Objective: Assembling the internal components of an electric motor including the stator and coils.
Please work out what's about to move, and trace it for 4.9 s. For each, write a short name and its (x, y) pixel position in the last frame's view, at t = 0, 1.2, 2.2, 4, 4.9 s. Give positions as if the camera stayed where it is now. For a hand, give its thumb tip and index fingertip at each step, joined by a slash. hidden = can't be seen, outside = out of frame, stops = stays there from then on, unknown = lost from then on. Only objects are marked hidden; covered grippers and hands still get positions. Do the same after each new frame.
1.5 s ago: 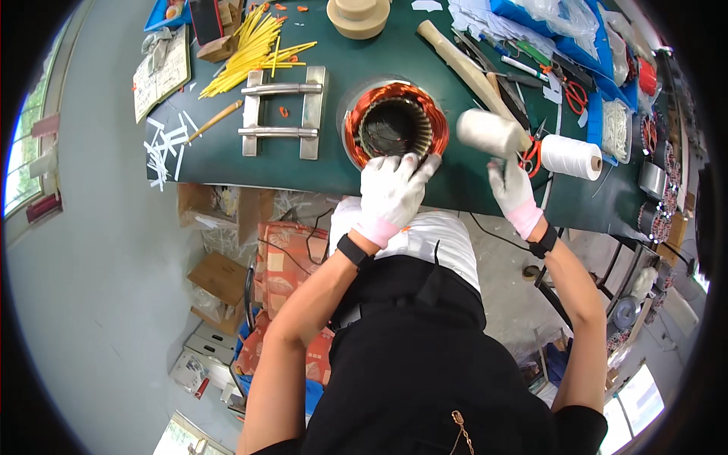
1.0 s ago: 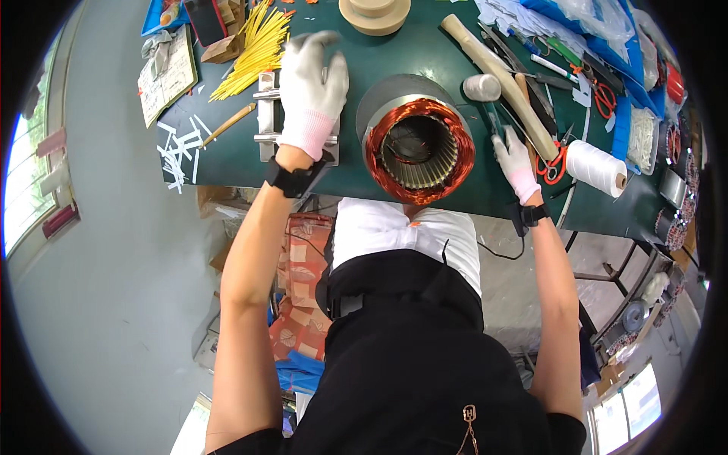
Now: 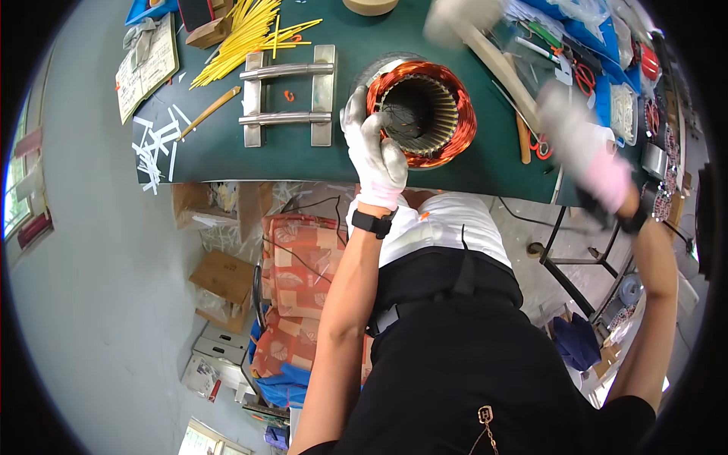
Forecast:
motor stator with copper coils: (415, 111) (404, 107) (372, 133) (376, 109) (379, 115)
white-headed mallet with green handle: (489, 40) (567, 49) (451, 92) (478, 74) (478, 74)
beige stepped round forming plug: (371, 5) hidden outside (419, 87) (410, 84)
long pale wooden paddle: (504, 74) (504, 74) (504, 74) (493, 65) (473, 98)
left hand: (391, 136)/(385, 113) (382, 132)/(382, 112) (381, 0)/outside (424, 103)/(423, 71) (433, 117)/(438, 84)
right hand: (548, 98)/(557, 97) (552, 66)/(543, 75) (463, 125)/(474, 121) (498, 97)/(501, 77) (481, 130)/(486, 118)

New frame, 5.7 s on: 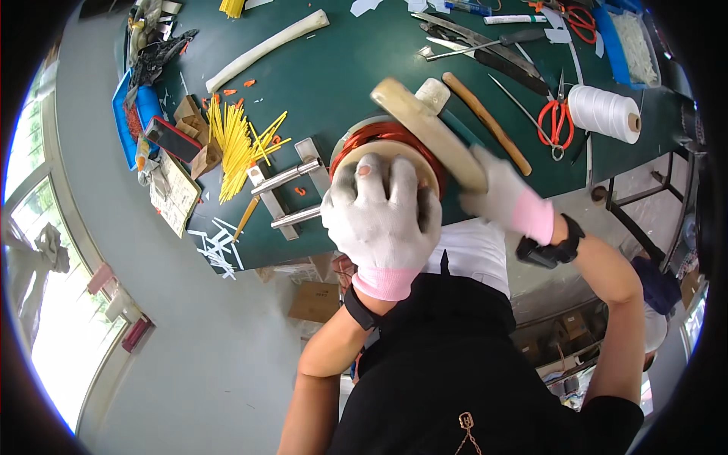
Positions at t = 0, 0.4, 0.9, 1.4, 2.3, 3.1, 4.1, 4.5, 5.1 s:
motor stator with copper coils: (387, 157) (389, 160) (393, 166) (406, 163) (404, 182) (400, 187) (400, 200) (389, 188) (383, 187)
beige stepped round forming plug: (389, 177) (391, 178) (400, 179) (417, 192) (406, 207) (403, 215) (300, 84) stops
long pale wooden paddle: (446, 148) (457, 128) (439, 131) (468, 91) (434, 124) (396, 141) (471, 85) stops
long thin steel prying tool: (523, 110) (523, 110) (523, 110) hidden hidden hidden (506, 105) (558, 151) (506, 245)
left hand: (408, 194)/(405, 164) (417, 201)/(418, 179) (412, 219)/(431, 200) (440, 228)/(458, 204) (430, 248)/(447, 242) (414, 247)/(438, 240) (336, 153)/(322, 133) (425, 209)/(410, 212) (412, 207)/(395, 182)
right hand: (480, 159)/(478, 130) (491, 158)/(483, 135) (485, 143)/(468, 113) (501, 140)/(489, 111) (477, 142)/(463, 120) (432, 140)/(415, 117) (520, 119)/(515, 96) (531, 146)/(518, 139) (517, 245)/(509, 232)

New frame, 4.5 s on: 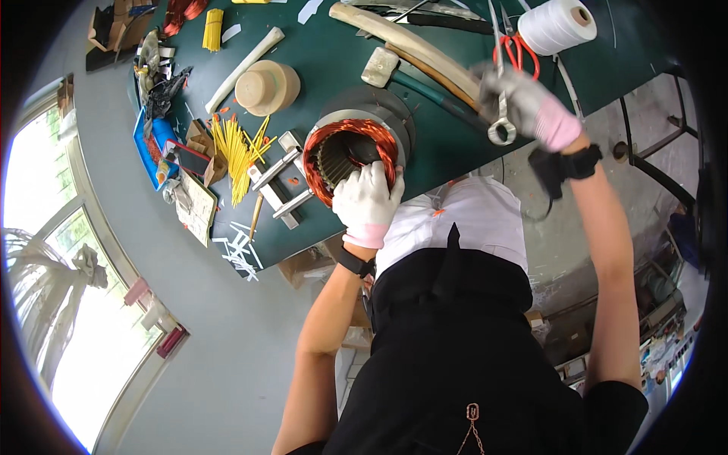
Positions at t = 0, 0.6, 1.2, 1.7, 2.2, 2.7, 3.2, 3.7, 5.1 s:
motor stator with copper coils: (354, 156) (346, 154) (344, 155) (345, 153) (342, 153) (330, 144) (332, 135) (333, 136) (356, 136)
long thin steel prying tool: (498, 68) (458, 172) (450, 158) (450, 147) (443, 170) (442, 125) (448, 124) (437, 119) (475, 130)
left hand: (394, 169)/(379, 175) (378, 169)/(356, 148) (379, 165)/(365, 151) (387, 157)/(369, 162) (378, 175)/(365, 180) (375, 153)/(349, 148) (360, 140)/(356, 140) (366, 147)/(353, 126) (414, 146)/(380, 136)
right hand: (485, 82)/(473, 82) (498, 186)/(480, 171) (493, 170)/(466, 156) (482, 151)/(462, 143) (477, 178)/(454, 168) (493, 141)/(466, 125) (493, 137)/(467, 124) (486, 124)/(462, 116) (520, 147)/(496, 133)

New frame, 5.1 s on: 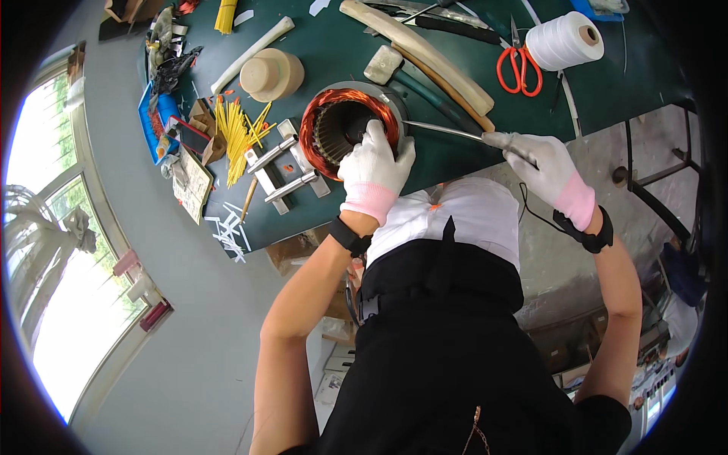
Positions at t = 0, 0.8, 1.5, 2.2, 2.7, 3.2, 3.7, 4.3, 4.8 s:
motor stator with copper coils: (351, 130) (352, 134) (368, 131) (368, 131) (366, 136) (356, 133) (352, 134) (334, 120) (346, 120)
white-headed mallet with green handle: (409, 83) (409, 83) (409, 83) (409, 83) (398, 65) (413, 74) stops
long thin steel prying tool: (466, 135) (441, 149) (489, 23) (489, 23) (489, 23) (485, 4) (415, 18) (415, 18) (418, 13)
steel two-roller cradle: (287, 167) (287, 167) (282, 169) (265, 213) (248, 211) stops
dark green insulation paper strips: hidden hidden hidden hidden hidden hidden (498, 32) (360, 134) (339, 191)
dark round turntable base: (373, 125) (368, 124) (363, 124) (363, 124) (358, 123) (364, 119) (362, 117) (348, 100) (359, 105)
left hand: (407, 145)/(375, 132) (402, 144)/(379, 137) (332, 165)/(307, 157) (291, 199)/(272, 196) (388, 182)/(365, 169) (395, 169)/(372, 167) (391, 172)/(375, 154) (375, 152)/(360, 129) (367, 172)/(370, 156)
right hand: (510, 157)/(488, 141) (488, 159)/(465, 142) (476, 98)/(461, 71) (455, 110)/(438, 82) (410, 75)/(405, 70) (492, 52)/(487, 44) (494, 40)/(497, 24) (369, 117)/(362, 115) (438, 36)/(445, 28)

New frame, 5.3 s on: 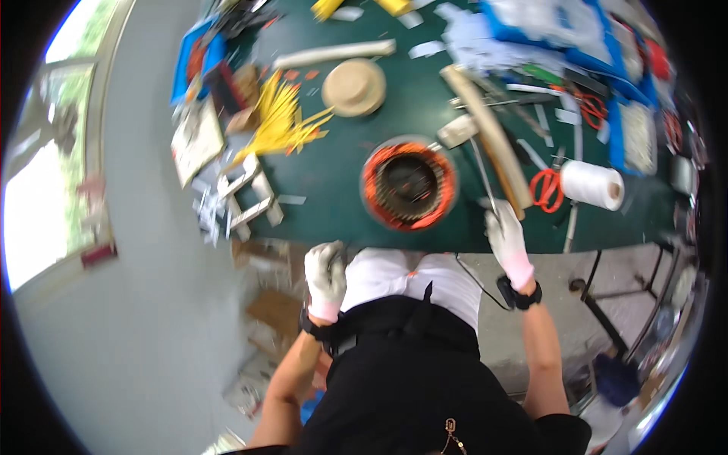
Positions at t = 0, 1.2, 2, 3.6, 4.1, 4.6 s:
motor stator with copper coils: (408, 184) (408, 184) (408, 184) (408, 184) (408, 184) (422, 170)
long thin steel prying tool: (485, 180) hidden hidden hidden (537, 176) (498, 103)
dark green insulation paper strips: (338, 257) (256, 333) (314, 329) (355, 221) (339, 214) (441, 201)
left hand: (334, 258)/(338, 246) (259, 341)/(266, 340) (311, 338)/(314, 339) (346, 222)/(349, 217) (330, 221)/(333, 215) (423, 200)/(420, 198)
right hand: (492, 217)/(488, 204) (504, 303)/(509, 296) (462, 356)/(466, 354) (520, 338)/(529, 332) (506, 206)/(509, 185) (480, 137)/(477, 128)

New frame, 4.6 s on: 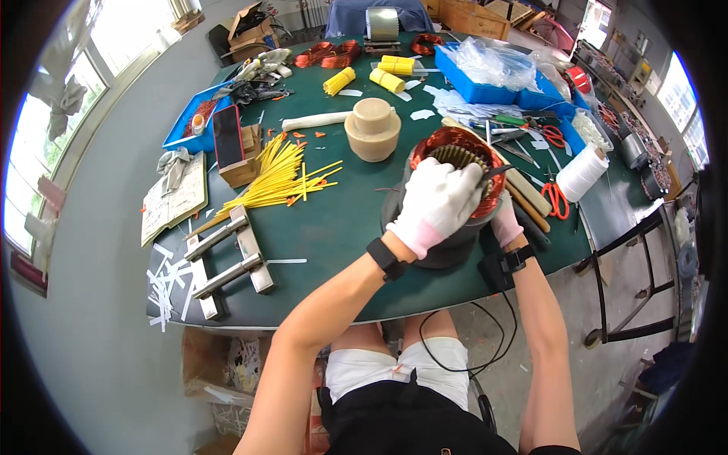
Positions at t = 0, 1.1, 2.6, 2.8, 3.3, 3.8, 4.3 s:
motor stator with copper coils: (453, 188) (335, 224) (382, 212) (382, 212) (386, 209) (377, 210) (376, 210)
long thin steel prying tool: (489, 142) (419, 175) (466, 224) (464, 266) (459, 273) (460, 244) (471, 243)
dark green insulation paper strips: (496, 172) (238, 219) (383, 244) (378, 247) (391, 250) (428, 258) (463, 265)
dark round turntable base: (430, 231) (367, 265) (399, 255) (399, 255) (399, 255) (390, 261) (380, 268)
left hand: (475, 188)/(474, 181) (251, 238)/(253, 224) (376, 271)/(405, 256) (381, 271)/(395, 258) (398, 267)/(401, 260) (421, 264)/(423, 252) (356, 222)/(358, 224)
right hand: (481, 184)/(475, 180) (402, 226)/(388, 209) (494, 273)/(482, 250) (514, 308)/(506, 293) (521, 308)/(509, 285) (497, 264)/(486, 255) (477, 255)/(485, 268)

